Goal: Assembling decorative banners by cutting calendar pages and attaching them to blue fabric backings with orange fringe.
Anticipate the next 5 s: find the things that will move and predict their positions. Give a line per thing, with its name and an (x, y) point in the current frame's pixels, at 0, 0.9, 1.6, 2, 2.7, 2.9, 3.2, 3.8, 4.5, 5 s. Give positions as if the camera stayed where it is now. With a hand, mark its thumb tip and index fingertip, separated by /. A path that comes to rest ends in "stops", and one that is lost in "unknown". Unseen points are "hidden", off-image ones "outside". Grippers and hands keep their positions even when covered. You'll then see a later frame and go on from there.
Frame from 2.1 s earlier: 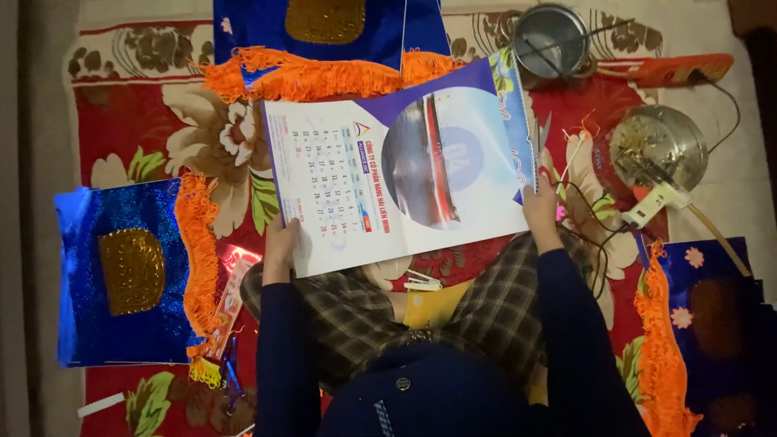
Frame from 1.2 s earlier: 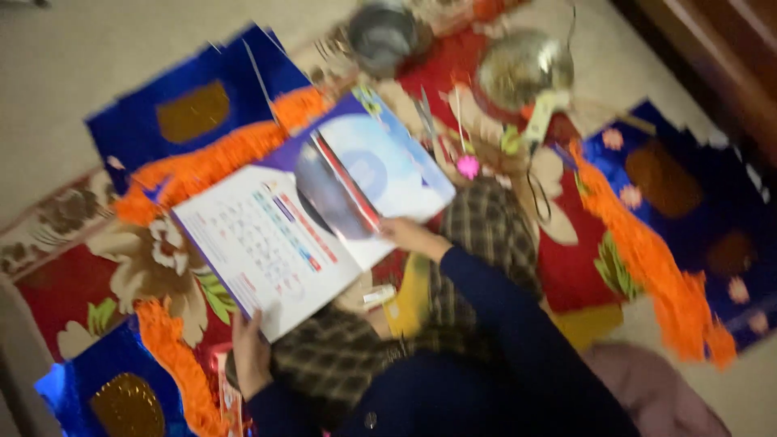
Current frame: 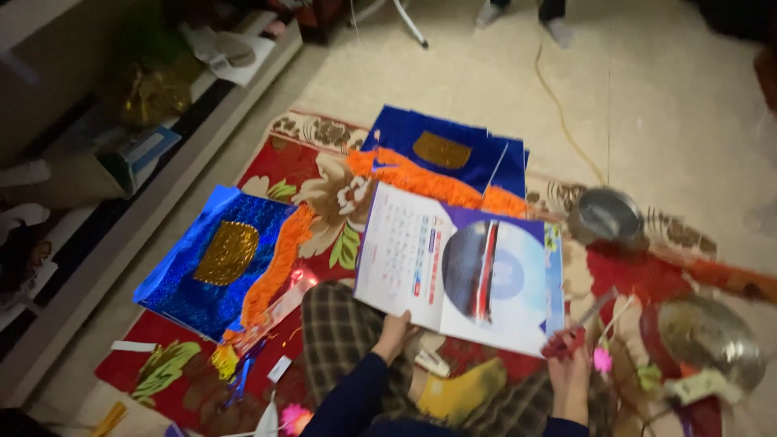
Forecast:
stack of calendar date pages: (407, 257) (425, 249) (425, 245) (424, 245) (421, 249) (418, 249) (418, 254) (413, 258) stops
calendar pages with ship picture: (500, 277) (500, 298) (500, 291) (497, 293) stops
red-handled scissors: (575, 330) (442, 377) (438, 358) (440, 345) (453, 324) (460, 308) (455, 311) (471, 272) (471, 255) (470, 249)
left hand: (407, 313)/(411, 309) (396, 318)/(392, 320) (396, 315)/(391, 314) (393, 316)/(387, 315) (394, 318)/(387, 317) (392, 321)/(384, 319) (389, 323)/(383, 322) (385, 329)/(380, 327) (388, 330)/(391, 328) (387, 331)/(389, 326)
right hand: (567, 337)/(574, 323) (445, 372)/(421, 384) (433, 360)/(418, 370) (432, 346)/(419, 357) (442, 325)/(431, 348) (448, 306)/(433, 326) (440, 308)/(427, 323) (447, 270)/(434, 285) (448, 260)/(440, 272) (445, 254)/(444, 270)

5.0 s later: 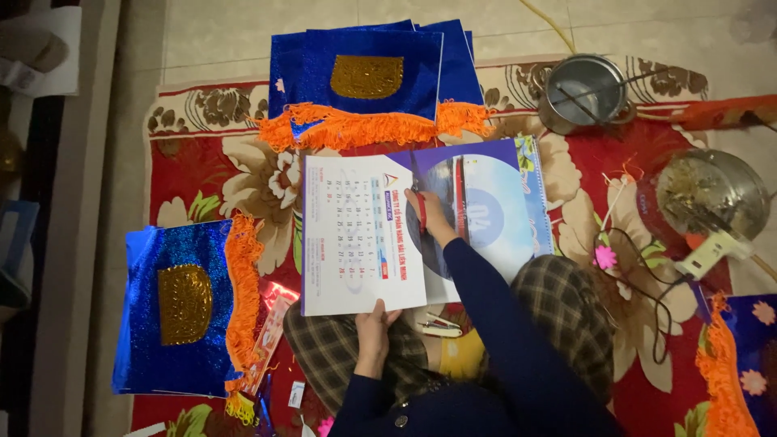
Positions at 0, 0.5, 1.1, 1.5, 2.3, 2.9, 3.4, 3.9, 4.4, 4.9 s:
stack of calendar date pages: (361, 234) (352, 247) (349, 249) (346, 256) (329, 272) (348, 287) (348, 287) (348, 287) (372, 258) (386, 297)
calendar pages with ship picture: (477, 216) (472, 221) (479, 211) (487, 200) (489, 184) (295, 299) outside outside outside outside
red-handled scissors: (419, 194) (486, 221) (567, 253) stops
left hand: (379, 302)/(381, 292) (372, 299)/(374, 300) (382, 289)/(379, 286) (390, 282)/(396, 273) (410, 301)/(423, 308) (283, 372)/(260, 343) outside (206, 432)/(200, 421) (336, 288)/(312, 267) (358, 320)/(343, 297)
right hand: (407, 193)/(413, 208) (536, 222)/(538, 216) (539, 229)/(553, 218) (537, 221)/(548, 214) (575, 215)/(570, 191) (380, 258)/(381, 239) (361, 373)/(349, 362) (383, 407)/(364, 396) outside (378, 356)/(378, 350)

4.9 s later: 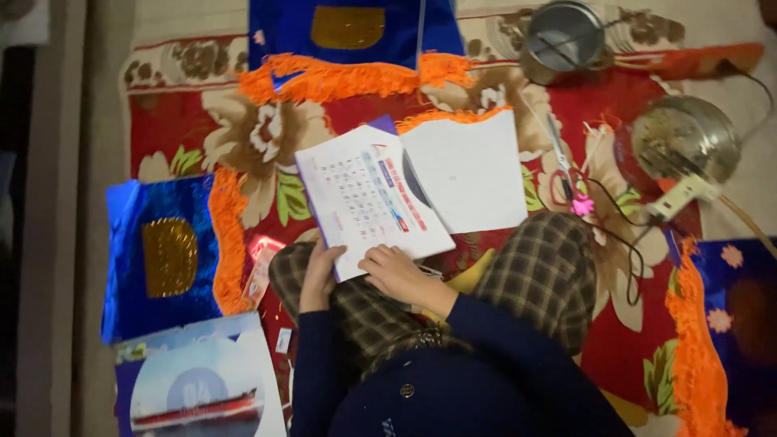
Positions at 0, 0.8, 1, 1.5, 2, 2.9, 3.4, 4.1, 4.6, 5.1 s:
stack of calendar date pages: (371, 197) (343, 206) (344, 201) (222, 186) (188, 167) stops
single calendar date sheet: hidden (360, 201) (360, 198) (379, 192) (438, 183) (430, 177) (430, 175) (429, 175) (428, 179) (429, 197)
blue banner with orange fringe and white back: (465, 172) (465, 172) (465, 172) (465, 172) (465, 172) (465, 172) (465, 172) (465, 172) (465, 172) (426, 130)
left hand: (345, 249)/(330, 229) (322, 222)/(326, 225) (317, 217)/(325, 223) (241, 231)/(220, 229) (349, 214)/(339, 207) (359, 222)/(353, 213) (358, 221)/(355, 213) (358, 215)/(355, 207) (355, 214)/(352, 206) (365, 210)/(354, 206)
right hand: (366, 276)/(366, 270) (369, 259)/(373, 255) (375, 246)/(379, 241) (470, 236)/(465, 230) (513, 214)/(524, 192) (508, 206)/(514, 189) (512, 208)/(517, 188) (508, 210)/(516, 191) (509, 205)/(517, 194) (506, 217)/(519, 209)

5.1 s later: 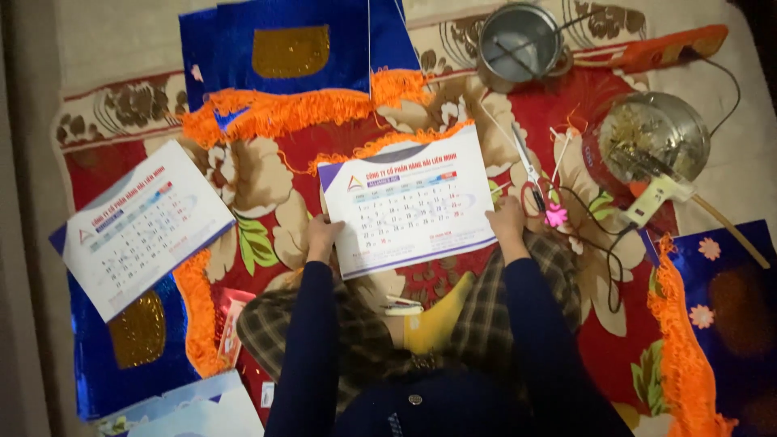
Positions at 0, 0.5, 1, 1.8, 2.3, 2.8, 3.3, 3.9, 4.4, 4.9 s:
single calendar date sheet: (408, 202) (399, 190) (351, 177) (362, 182) (359, 178) (360, 180) (371, 179) (371, 180) (384, 174) (387, 176)
small white stapler: (403, 306) (403, 306) (393, 288) (393, 280) (399, 273) (415, 265) (432, 255) (404, 260) (424, 246) (383, 260)
blue banner with orange fringe and white back: (395, 146) (377, 147) (291, 182) (296, 185) (295, 182) (296, 182) (306, 187) (307, 189) (319, 189) (323, 191)
left hand: (345, 222)/(333, 219) (344, 237)/(330, 229) (363, 241)/(352, 245) (371, 242)/(366, 250) (372, 242)/(368, 252) (373, 242)/(370, 252) (376, 246)/(373, 255) (376, 247)/(373, 253) (366, 251)/(359, 257) (368, 254)/(361, 260)
right hand: (487, 212)/(498, 203) (492, 171)/(496, 171) (412, 300)/(399, 282) (399, 290)/(400, 268) (391, 252)/(391, 260) (410, 244)/(414, 253) (431, 235)/(434, 243) (398, 241)/(401, 253) (422, 229)/(427, 238) (382, 249)/(381, 265)

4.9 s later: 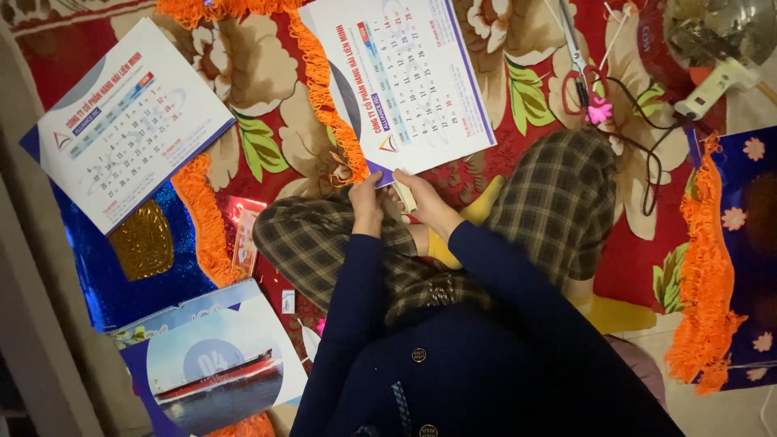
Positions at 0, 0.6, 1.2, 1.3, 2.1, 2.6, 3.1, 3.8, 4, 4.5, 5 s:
small white stapler: (404, 195) (397, 203) (394, 296) (397, 354) (397, 354) (418, 183) (425, 184) (443, 149) (441, 168) (470, 138) (480, 136)
blue banner with orange fringe and white back: (323, 97) (325, 96) (315, 89) (316, 102) (415, 41) (366, 60) (372, 61) (373, 61) (374, 62) (378, 62) (380, 67)
left hand: (378, 170)/(371, 177) (381, 169)/(373, 175) (373, 153)/(366, 155) (372, 158)/(365, 160) (374, 163)/(365, 170) (372, 153)/(363, 147) stops
right hand: (395, 166)/(394, 184) (385, 168)/(388, 183) (410, 197)/(414, 181) (412, 181)/(403, 152) outside (419, 200)/(415, 173) (412, 166)/(412, 164) (431, 162)/(442, 147) (439, 148)/(434, 156) (465, 105)/(462, 119) (466, 108)/(471, 118)

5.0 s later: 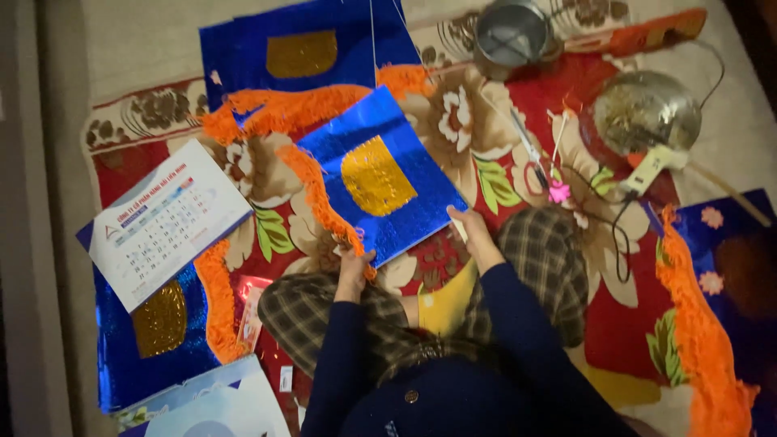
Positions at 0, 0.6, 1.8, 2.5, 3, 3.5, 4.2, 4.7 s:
small white stapler: (459, 226) (434, 257) (434, 256) (406, 276) (429, 281) (441, 288) stops
blue banner with orange fringe and white back: (376, 177) (381, 184) (384, 185) (382, 184) (386, 181) (406, 192) (337, 129) outside
left hand: (373, 248)/(366, 242) (381, 256)/(375, 253) (383, 254)/(377, 253) (385, 254)/(379, 251) (385, 246)/(377, 240) (350, 234)/(367, 234) (312, 252)/(329, 253) (329, 238)/(338, 241)
right hand: (447, 206)/(453, 214) (421, 235)/(427, 246) (422, 237)/(426, 246) (393, 261)/(399, 269) (413, 276)/(420, 264) (433, 215)/(436, 207) (331, 113)/(339, 96) outside

